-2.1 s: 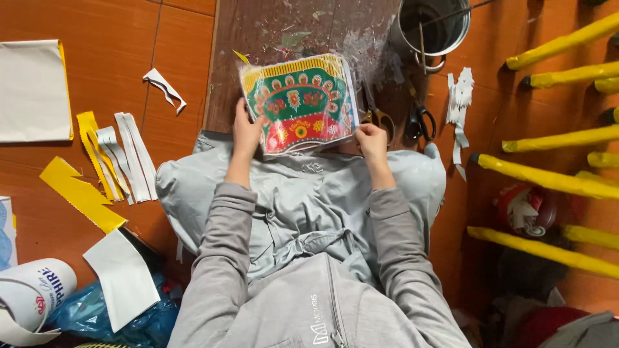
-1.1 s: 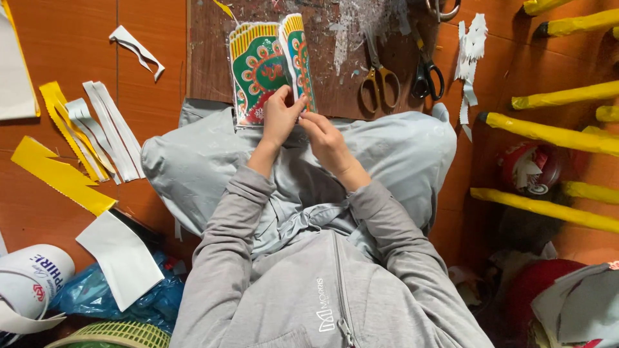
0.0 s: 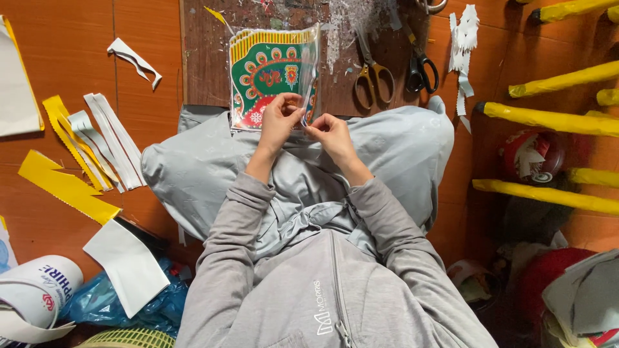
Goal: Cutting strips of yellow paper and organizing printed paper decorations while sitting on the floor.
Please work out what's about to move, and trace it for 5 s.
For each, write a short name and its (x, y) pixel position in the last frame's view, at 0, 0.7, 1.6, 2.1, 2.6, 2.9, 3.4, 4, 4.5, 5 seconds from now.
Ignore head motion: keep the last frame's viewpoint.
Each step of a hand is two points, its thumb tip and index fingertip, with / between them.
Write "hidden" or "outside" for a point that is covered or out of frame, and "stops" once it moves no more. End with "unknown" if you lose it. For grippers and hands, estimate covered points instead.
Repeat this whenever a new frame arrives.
clear plastic bag of printed decorations: (274, 77) (276, 80) (274, 79) (273, 77) (276, 77) (275, 77) (276, 77) (282, 77) (285, 54) (242, 70)
left hand: (304, 110)/(300, 98) (304, 110)/(299, 99) (295, 101)/(296, 108) (305, 104)/(299, 115) (302, 96)/(305, 112) (304, 97)/(308, 110) (308, 101)/(310, 105) (306, 105)/(304, 101) (298, 96)/(292, 68) (255, 86)/(244, 64)
right hand: (307, 127)/(312, 128) (311, 129)/(313, 126) outside (306, 139)/(311, 135) (316, 134)/(320, 131) (313, 132)/(324, 126) (310, 132)/(323, 131) (315, 127)/(322, 132) (300, 125)/(307, 126) (275, 164)/(283, 167)

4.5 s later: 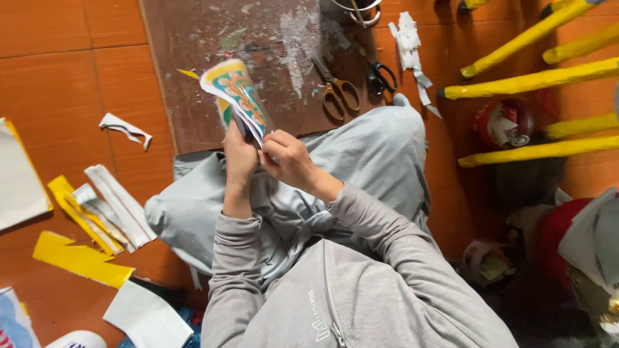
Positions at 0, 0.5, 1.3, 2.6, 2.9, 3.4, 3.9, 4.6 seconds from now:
clear plastic bag of printed decorations: (235, 100) (196, 120) (179, 99) (223, 123) (222, 125) (216, 127) (218, 135) (202, 124)
stack of rectangular printed sheets: hidden (202, 119) (272, 27) (253, 65) stops
left hand: (258, 131)/(246, 110) (218, 132)/(204, 116) (220, 146)/(216, 116) (274, 155)/(267, 143) (269, 153)/(265, 149) (264, 150)/(258, 142) (267, 144)/(259, 145) (257, 137)/(248, 124)
right hand: (261, 154)/(267, 153) (233, 188)/(237, 189) (284, 80)/(274, 74) (281, 126)/(285, 117) (277, 122)/(284, 118) (271, 119)/(272, 121) (266, 134)/(271, 137) (267, 168)/(265, 161)

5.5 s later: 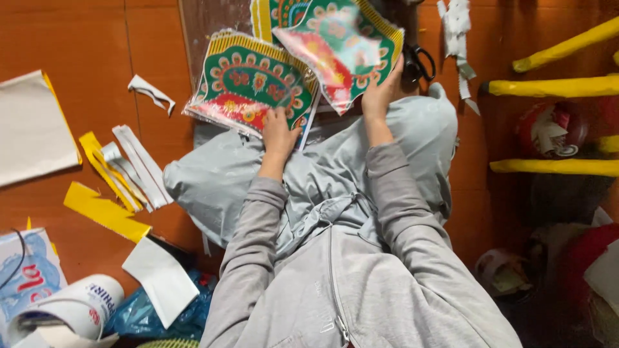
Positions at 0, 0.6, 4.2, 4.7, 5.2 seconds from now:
clear plastic bag of printed decorations: (253, 89) (239, 79) hidden hidden hidden
fan-shaped green and red decoration: (343, 48) (349, 55) (325, 65) stops
black-handled scissors: (418, 62) (418, 62) (444, 64) (424, 32) (433, 72)
brown wooden board: (295, 48) (295, 48) (295, 48) (295, 48) (286, 31)
left hand: (299, 127)/(284, 112) (267, 113)/(262, 104) unknown
right hand: (374, 72)/(404, 51) (378, 80)/(411, 55) (400, 54)/(401, 42) (425, 54)/(438, 37) (419, 42)/(430, 33)

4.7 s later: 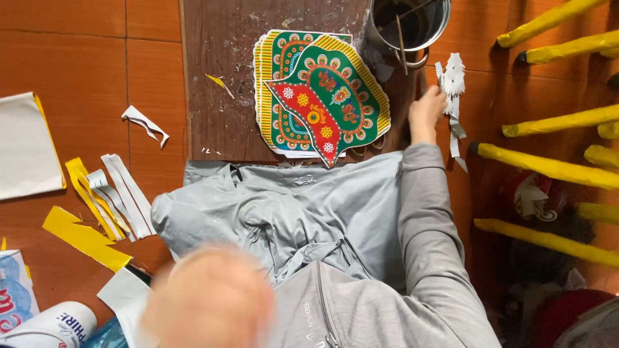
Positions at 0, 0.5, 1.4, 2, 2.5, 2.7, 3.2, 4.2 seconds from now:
black-handled scissors: (422, 87) (443, 114) stops
brown wooden board: (295, 68) (293, 58) (293, 73) (296, 40) stops
left hand: (237, 334)/(246, 326) (202, 119)/(183, 111) (213, 155)/(207, 149) (203, 136)/(203, 135) (160, 188)/(168, 189) (149, 201)/(149, 209) (139, 204)/(144, 210) (55, 342)/outside
right hand: (419, 101)/(433, 88) (415, 89)/(426, 83) (366, 73)/(365, 38) (377, 88)/(392, 49) (365, 91)/(370, 89) (348, 97)/(355, 99) (318, 115)/(325, 115) (309, 141)/(305, 131)

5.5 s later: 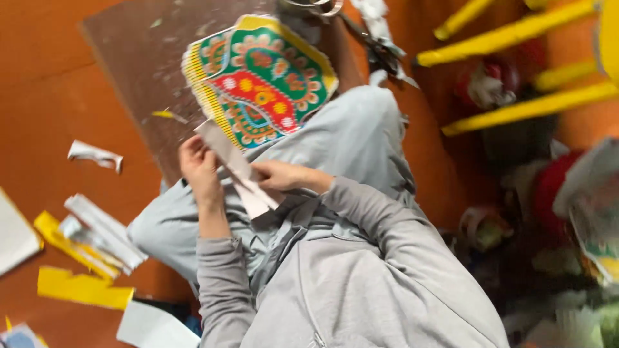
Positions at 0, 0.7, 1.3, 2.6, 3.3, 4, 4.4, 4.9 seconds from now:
black-handled scissors: (384, 56) (384, 56) (382, 50) (263, 213) (257, 210) (255, 209) (264, 194) (362, 52)
long white-backed paper strip: (237, 169) (242, 155) (268, 132) (166, 187) (189, 200) (199, 196) stops
left hand: (213, 150)/(202, 138) (183, 129)/(197, 125) (219, 114)/(224, 108) (177, 177)/(171, 167) (200, 179)/(193, 166) (203, 188)/(197, 162) (200, 188)/(192, 158) (154, 172)/(145, 167)
right hand: (256, 184)/(244, 175) (294, 96)/(293, 86) (383, 57)/(383, 55) (286, 244)/(259, 209) (276, 239)/(248, 204) (269, 234)/(250, 206) (274, 214)/(257, 187) (369, 58)/(359, 39)

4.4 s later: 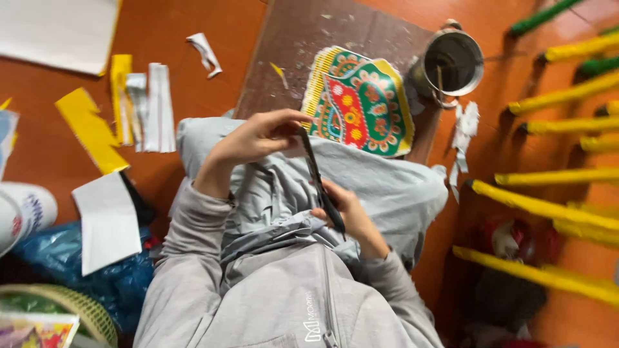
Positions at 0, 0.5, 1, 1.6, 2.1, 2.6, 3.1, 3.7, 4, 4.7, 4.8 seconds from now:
black-handled scissors: (321, 189) (447, 154) (444, 164) stops
long white-backed paper strip: (292, 147) (282, 147) (304, 156) (305, 178) (305, 162) (179, 138) outside outside outside hidden hidden
cut yellow and white paper strip: hidden (283, 123) (319, 150) (320, 164) (326, 156) (361, 159) (380, 160) (385, 166) (371, 178) (348, 134) (346, 164)
left hand: (291, 144)/(310, 119) (268, 106)/(266, 98) (297, 108)/(298, 99) (317, 141)/(313, 127) (305, 136)/(303, 126) (147, 120)/(137, 106) outside outside outside (342, 140)/(343, 139) (343, 150)/(348, 146)
right hand: (313, 210)/(315, 180) (447, 161)/(450, 143) (319, 144)/(322, 142) (314, 153)/(324, 157) (325, 146)/(327, 149) (355, 141)/(357, 129) (376, 142)/(376, 132) (379, 152)/(379, 138) (363, 160)/(363, 147) (339, 174)/(348, 166) (371, 168)/(381, 162)

